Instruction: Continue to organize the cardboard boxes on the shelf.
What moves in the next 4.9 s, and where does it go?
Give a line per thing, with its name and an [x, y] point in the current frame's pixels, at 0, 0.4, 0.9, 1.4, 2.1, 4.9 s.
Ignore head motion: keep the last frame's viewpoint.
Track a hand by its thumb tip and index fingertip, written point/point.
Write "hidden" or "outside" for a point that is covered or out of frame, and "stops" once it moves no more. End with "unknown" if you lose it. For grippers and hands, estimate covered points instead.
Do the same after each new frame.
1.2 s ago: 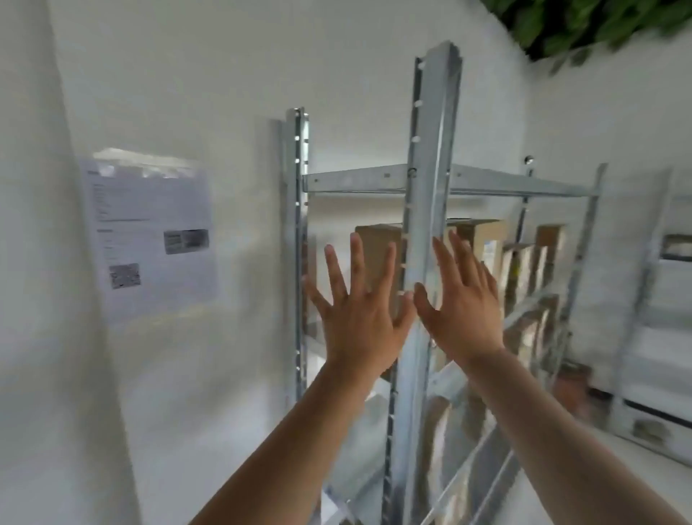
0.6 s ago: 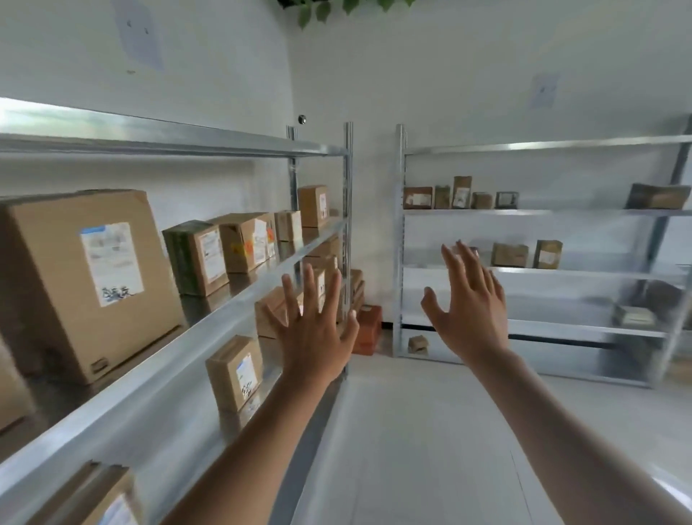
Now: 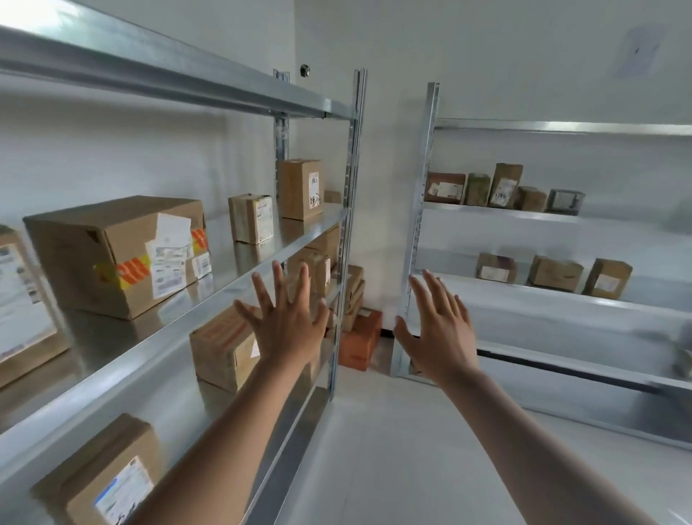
brown cardboard box with black print: hidden hidden [334, 318] [334, 318] [321, 344] [331, 341]
left hand: [323, 297]/[300, 263] [361, 302]/[350, 281] [349, 288]/[336, 273] [344, 328]/[335, 318] [314, 350]/[309, 345] [314, 352]/[312, 347]
right hand: [396, 318]/[413, 277] [406, 285]/[410, 265] [364, 286]/[356, 275] [339, 333]/[334, 323] [324, 336]/[318, 332] [332, 328]/[328, 330]

